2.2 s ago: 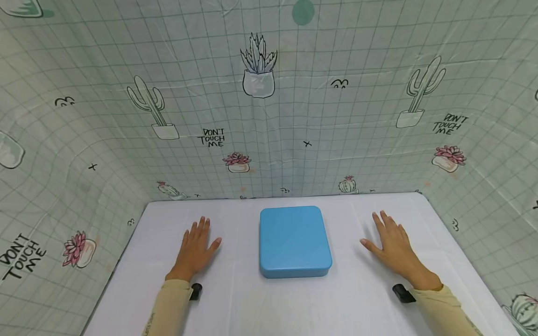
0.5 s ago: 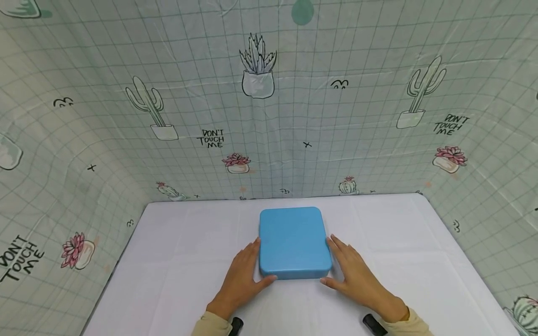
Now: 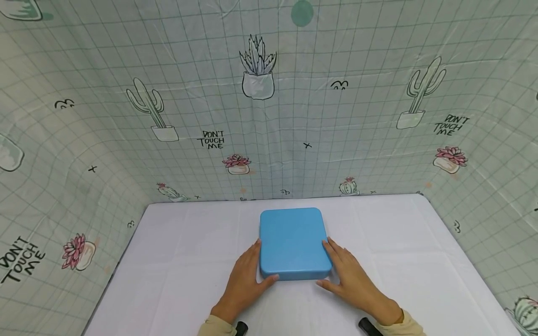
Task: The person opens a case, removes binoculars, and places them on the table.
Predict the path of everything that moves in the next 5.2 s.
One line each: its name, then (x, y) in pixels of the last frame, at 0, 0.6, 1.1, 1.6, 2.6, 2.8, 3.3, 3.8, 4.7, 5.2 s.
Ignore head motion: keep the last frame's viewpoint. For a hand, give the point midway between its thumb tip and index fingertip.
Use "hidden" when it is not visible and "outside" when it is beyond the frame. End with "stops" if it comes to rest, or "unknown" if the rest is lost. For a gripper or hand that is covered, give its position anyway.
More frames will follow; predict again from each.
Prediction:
blue square case lid: (294, 240) (295, 240) (295, 240) (293, 235) (275, 230) (273, 230) (259, 228) (241, 235) (212, 245) (202, 253)
left hand: (271, 255) (272, 255) (272, 255) (269, 252) (251, 248) (248, 247) (231, 244) (210, 249) (183, 259) (174, 265)
right hand: (321, 260) (321, 257) (321, 256) (320, 252) (305, 245) (302, 243) (290, 240) (274, 242) (247, 251) (234, 260)

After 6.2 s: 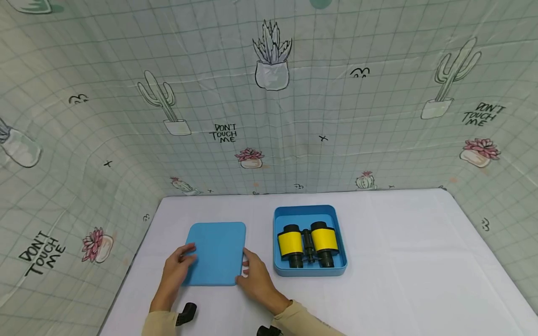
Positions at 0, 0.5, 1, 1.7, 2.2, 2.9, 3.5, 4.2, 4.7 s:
left hand: (198, 247) (196, 245) (250, 237) (282, 252) stops
right hand: (243, 260) (242, 260) (272, 244) (312, 234) (312, 236) (307, 242) stops

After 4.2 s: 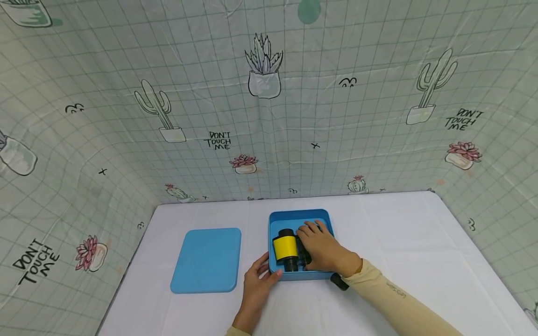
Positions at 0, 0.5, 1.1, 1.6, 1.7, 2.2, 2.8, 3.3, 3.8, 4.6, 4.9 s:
yellow and black binoculars: (303, 247) (303, 247) (304, 242) (311, 234) (314, 232) (338, 227) (371, 225) (387, 230) (392, 235) (388, 240) (387, 239)
right hand: (301, 249) (301, 249) (303, 241) (310, 235) (312, 233) (335, 230) (369, 227) (385, 232) (389, 237) (385, 240) (384, 239)

